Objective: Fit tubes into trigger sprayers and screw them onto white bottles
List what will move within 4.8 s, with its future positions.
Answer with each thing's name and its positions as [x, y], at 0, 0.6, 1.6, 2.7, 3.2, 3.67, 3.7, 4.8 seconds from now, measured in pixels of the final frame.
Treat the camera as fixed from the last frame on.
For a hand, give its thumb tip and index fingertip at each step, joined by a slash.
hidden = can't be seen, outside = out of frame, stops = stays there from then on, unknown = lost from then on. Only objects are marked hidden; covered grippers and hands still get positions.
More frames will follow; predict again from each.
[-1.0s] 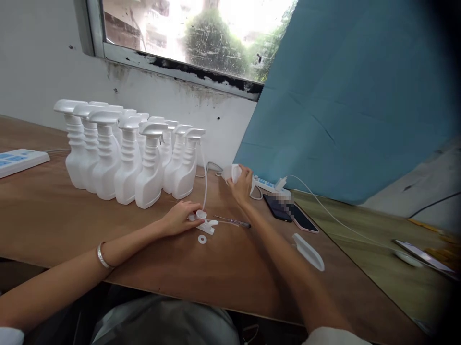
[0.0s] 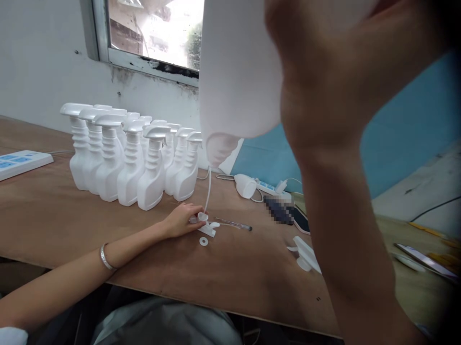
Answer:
white plastic bottle: hidden [221, 176] [238, 195] [234, 203] [236, 202] [234, 203] [234, 203] [236, 196]
white trigger sprayer with tube: [206, 225] [207, 224] [184, 205] [181, 209] [182, 204] stops
left hand: [206, 222]/[206, 216] [205, 225]/[206, 216] [196, 198]/[195, 199] [192, 196]/[192, 201] [193, 198]/[192, 198] stops

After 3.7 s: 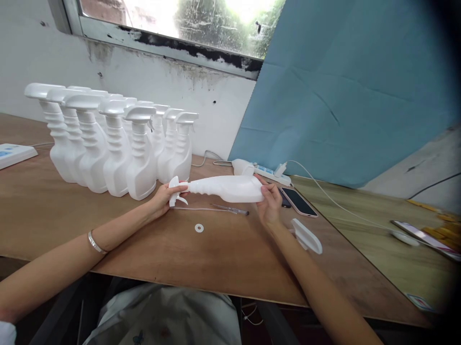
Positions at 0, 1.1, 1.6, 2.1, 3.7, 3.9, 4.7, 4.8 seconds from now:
white plastic bottle: [229, 189] [230, 181] [230, 191] [232, 182] hidden hidden [222, 196] [219, 198]
white trigger sprayer with tube: [175, 192] [175, 193] [174, 193] [175, 193] [182, 191] [183, 191] [173, 178] [175, 177]
left hand: [187, 188]/[186, 185] [188, 188]/[188, 187] [186, 184]/[187, 190] [186, 184]/[187, 188] [197, 198]/[194, 191] [198, 199]/[194, 192] [207, 197]/[192, 157] [215, 190]/[205, 156]
right hand: [263, 187]/[265, 191] [253, 190]/[257, 179] [247, 195]/[260, 182] [250, 192]/[265, 179] unknown

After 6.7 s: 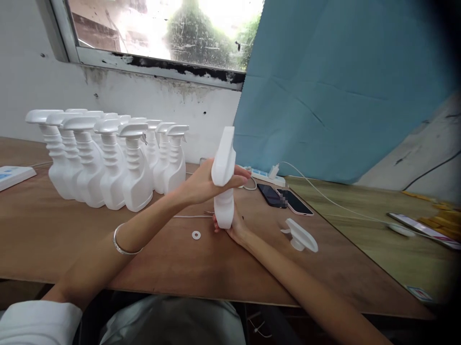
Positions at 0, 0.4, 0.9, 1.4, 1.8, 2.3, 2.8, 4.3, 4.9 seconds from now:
white plastic bottle: [224, 207] [223, 212] [221, 206] [163, 187] [153, 192] [152, 188] stops
white trigger sprayer with tube: [224, 159] [222, 160] [223, 153] [154, 130] [153, 135] stops
white trigger sprayer: [300, 236] [300, 236] [300, 236] [300, 236] [300, 236] [283, 229] [218, 221] [199, 228] [201, 229]
left hand: [246, 182]/[247, 181] [244, 174]/[231, 160] [235, 194]/[225, 178] [169, 175]/[157, 155] [164, 176]/[147, 151] [191, 219]/[199, 213] [196, 229]/[193, 227] [198, 235]/[194, 230] [199, 233]/[198, 226]
right hand: [229, 197]/[216, 208] [224, 200]/[213, 212] [228, 200]/[213, 202] [212, 218]/[204, 214] [226, 211]/[224, 208] [287, 229]/[279, 222] [224, 230]/[218, 215] [202, 235]/[198, 228] [218, 217]/[215, 209]

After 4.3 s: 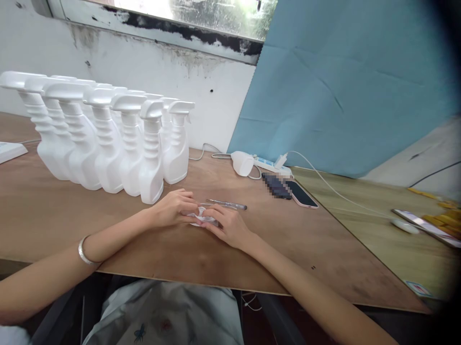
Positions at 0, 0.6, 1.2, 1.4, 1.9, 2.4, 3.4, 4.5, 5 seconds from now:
thin white dip tube: [205, 203] [205, 203] [204, 198] [213, 174] [236, 156] [249, 172] [240, 174] [188, 183] [198, 170]
right hand: [205, 224]/[201, 217] [222, 205]/[219, 197] [223, 202]/[223, 203] [232, 194]/[229, 195] [230, 189]/[222, 197] [213, 198]/[212, 199] [206, 207]/[203, 206] [204, 211]/[205, 214] [238, 171]/[262, 159]

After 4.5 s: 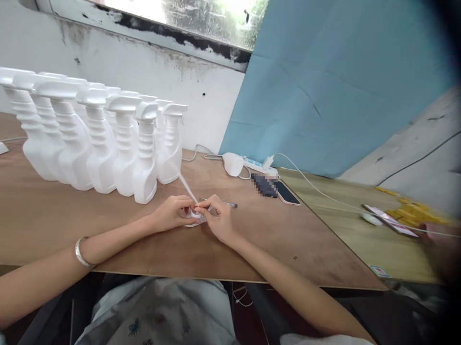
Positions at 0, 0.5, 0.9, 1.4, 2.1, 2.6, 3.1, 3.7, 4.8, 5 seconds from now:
white trigger sprayer: [194, 217] [202, 219] [202, 218] [202, 219] [203, 219] [203, 219] [203, 219] [203, 218] [179, 195] [177, 197]
white plastic bottle: [233, 164] [233, 163] [238, 152] outside [199, 41] outside outside [219, 149] [229, 176] [224, 180]
thin white dip tube: [184, 182] [194, 171] [195, 169] [195, 167] [197, 179] [197, 174] [196, 171] hidden hidden hidden
left hand: [200, 221]/[195, 215] [198, 221]/[196, 217] [198, 222]/[198, 215] [199, 222]/[197, 215] [200, 223]/[199, 215] [200, 223]/[198, 216] [200, 223]/[197, 216] [200, 221]/[199, 212] [190, 191]/[183, 186] [188, 187]/[185, 190]
right hand: [198, 209]/[199, 211] [230, 172]/[252, 161] [240, 155]/[253, 150] unknown

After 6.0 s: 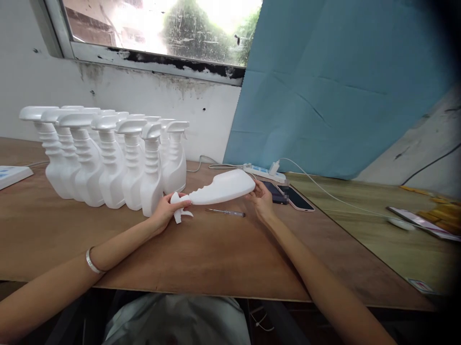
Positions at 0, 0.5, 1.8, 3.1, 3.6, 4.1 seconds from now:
white trigger sprayer: [178, 207] [178, 209] [198, 218] [229, 121] [210, 134] [213, 134]
white plastic bottle: [225, 188] [226, 186] [229, 203] [210, 170] [201, 178] [201, 177]
left hand: [191, 202]/[188, 198] [191, 202]/[189, 199] [199, 214]/[207, 210] unknown
right hand: [245, 193]/[251, 180] [248, 192]/[250, 180] [245, 187]/[242, 197] [213, 126]/[215, 128] [200, 139]/[200, 142] [200, 138]/[200, 142]

